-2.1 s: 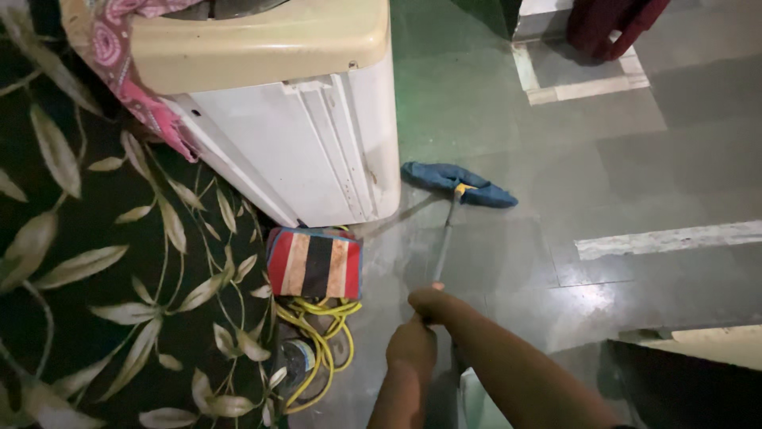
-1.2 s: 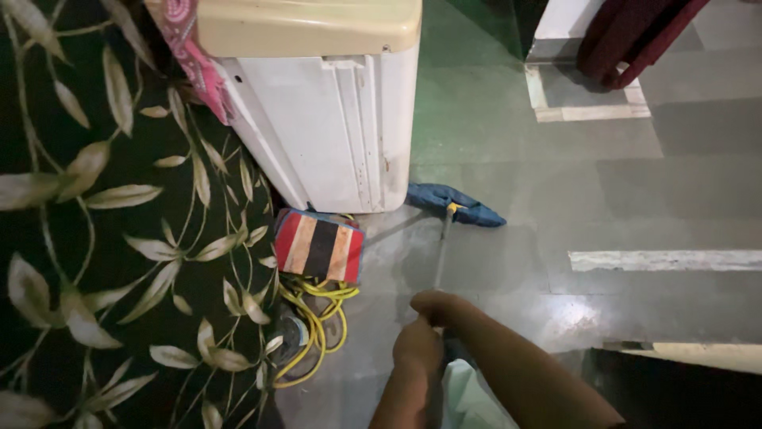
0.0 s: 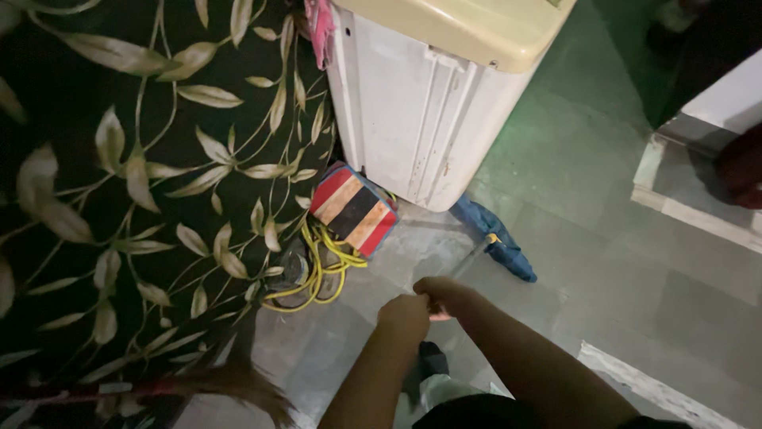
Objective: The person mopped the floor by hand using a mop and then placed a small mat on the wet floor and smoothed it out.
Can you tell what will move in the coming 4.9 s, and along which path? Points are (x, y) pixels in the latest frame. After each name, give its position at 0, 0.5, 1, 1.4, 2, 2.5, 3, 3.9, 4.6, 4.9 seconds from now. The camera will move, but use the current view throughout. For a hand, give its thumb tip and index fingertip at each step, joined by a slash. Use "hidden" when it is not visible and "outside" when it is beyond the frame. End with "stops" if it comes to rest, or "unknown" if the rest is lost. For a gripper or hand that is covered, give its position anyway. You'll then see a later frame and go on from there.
mop with blue cloth head and grey handle: (493, 240) (483, 252) (391, 284) (365, 319) (384, 281) (411, 282) (408, 307) (343, 393) (308, 359) (308, 332)
left hand: (420, 311)/(422, 309) (415, 313)/(416, 309) (319, 331)/(313, 331) (276, 302)/(275, 295) (290, 233)/(291, 233) (295, 239)/(290, 250) (304, 309)/(280, 320) (238, 379)/(210, 395) (167, 355)/(159, 373) (155, 344)/(150, 356)
right hand: (413, 289)/(425, 289) (416, 285)/(419, 289) (350, 297)/(354, 302) (322, 294)/(325, 300) (336, 271)/(327, 265) (345, 265)/(334, 274) (330, 313)/(328, 305) (285, 358)/(277, 365) (230, 369)/(227, 366) (211, 360)/(200, 367)

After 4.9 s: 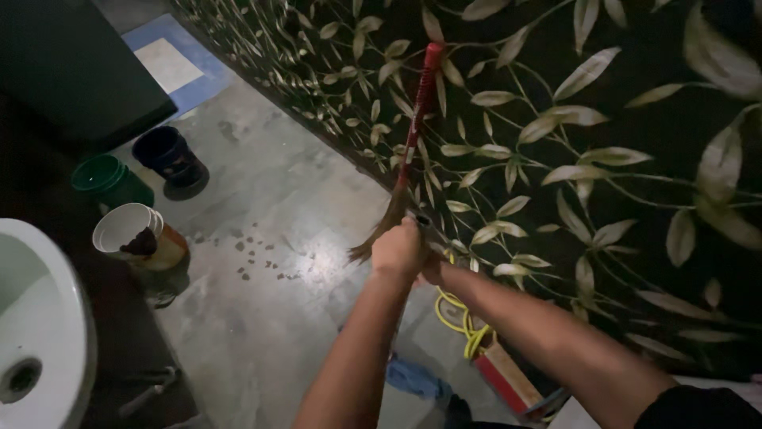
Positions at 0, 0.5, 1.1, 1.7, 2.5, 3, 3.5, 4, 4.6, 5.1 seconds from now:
mop with blue cloth head and grey handle: (402, 371) (395, 349) (263, 417) (244, 359) (277, 337) (211, 371) (175, 332) (254, 255) (320, 273) (287, 323)
left hand: (417, 238)/(407, 233) (409, 242)/(393, 225) (271, 275)/(260, 260) (325, 265)/(318, 250) (354, 239)/(347, 232) (271, 260)/(253, 230) (262, 263)/(252, 237) (280, 244)/(271, 209) (303, 274)/(289, 242) (262, 317)/(244, 282)
right hand: (396, 262)/(392, 250) (396, 249)/(397, 245) (253, 284)/(262, 272) (317, 266)/(321, 258) (354, 250)/(342, 255) (283, 258)/(275, 258) (283, 240)/(272, 250) (329, 196)/(333, 198) (404, 182)/(398, 196) (335, 237)/(335, 246)

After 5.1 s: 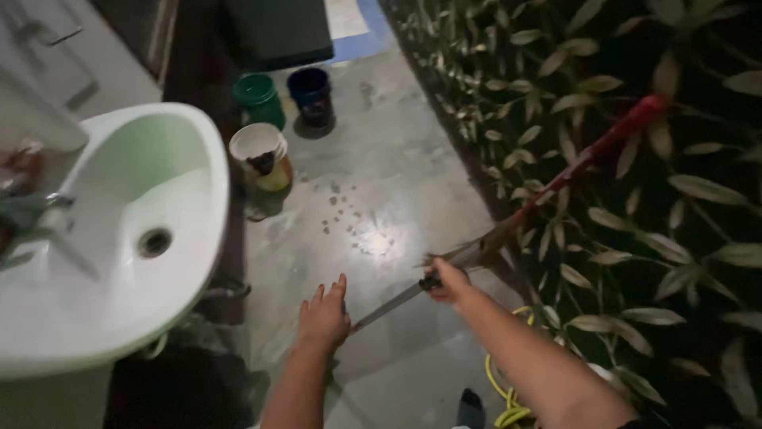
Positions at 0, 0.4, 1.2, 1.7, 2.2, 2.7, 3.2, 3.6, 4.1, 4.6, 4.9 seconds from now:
mop with blue cloth head and grey handle: (356, 325) (342, 356) (402, 337) (308, 369) (274, 389) (306, 411) (357, 403) (426, 366) (492, 294) stops
left hand: (344, 320)/(340, 277) (320, 325)/(320, 284) (377, 288)/(379, 251) (285, 330)/(289, 295) (224, 405)/(220, 372) outside/(263, 388) outside/(321, 386) (355, 410)/(344, 362) (386, 315)/(384, 275) (420, 243)/(428, 209) (483, 197)/(503, 162)
right hand: (433, 264)/(428, 271) (461, 274)/(454, 280) (511, 221)/(507, 224) (393, 239)/(393, 247) (357, 332)/(357, 333) (416, 344)/(409, 344) (503, 320)/(495, 320) (578, 259)/(575, 258) (641, 191)/(642, 191) (652, 169)/(661, 167) (647, 187)/(646, 187)

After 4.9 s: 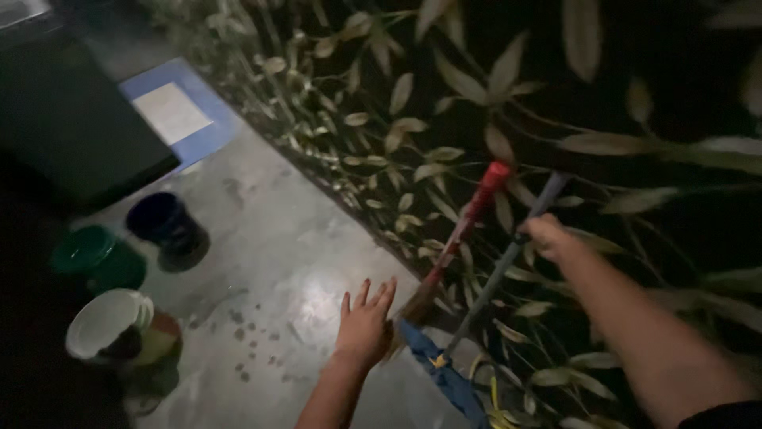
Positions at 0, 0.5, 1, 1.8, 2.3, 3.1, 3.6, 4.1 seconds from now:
mop with blue cloth head and grey handle: (441, 362) (465, 361) stops
left hand: (387, 324)/(391, 279) (457, 304)/(462, 259) (584, 372)/(600, 327) outside outside outside outside outside
right hand: (521, 226)/(520, 224) (545, 273)/(561, 249) (712, 427)/(698, 412) outside outside outside outside outside

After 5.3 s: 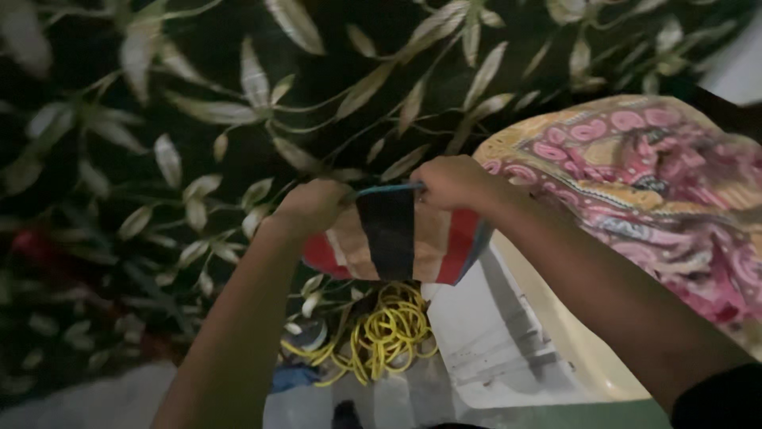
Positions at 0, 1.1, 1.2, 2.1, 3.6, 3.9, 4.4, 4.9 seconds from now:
red, beige and black striped mat: (391, 235) (410, 308) (408, 323) outside outside outside outside outside
left hand: (341, 206)/(350, 192) (338, 324)/(205, 320) (344, 347)/(210, 352) outside outside outside outside outside
right hand: (424, 202)/(422, 193) (397, 246)/(383, 240) (402, 257)/(387, 251) (426, 398)/(390, 402) outside outside outside outside

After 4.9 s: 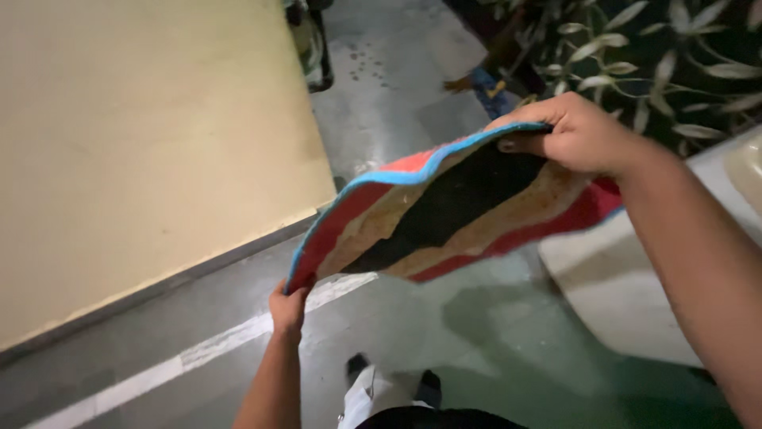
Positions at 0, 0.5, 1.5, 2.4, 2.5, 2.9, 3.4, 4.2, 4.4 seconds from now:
red, beige and black striped mat: (450, 205) (490, 197) (599, 275) (514, 362) (505, 365) (495, 348) (499, 326) stops
left hand: (309, 286)/(305, 280) (317, 232)/(309, 237) (430, 273)/(442, 273) (402, 304)/(398, 304) (406, 305)/(403, 303) (429, 280)/(430, 268) (439, 282)/(421, 251) (472, 312)/(466, 284) (475, 317)/(471, 290)
right hand: (507, 151)/(486, 140) (595, 153)/(591, 144) outside (626, 396)/(620, 385) (608, 406)/(602, 395) (575, 406)/(574, 388) (565, 410)/(569, 398) (576, 406)/(572, 395) (568, 409)/(564, 399)

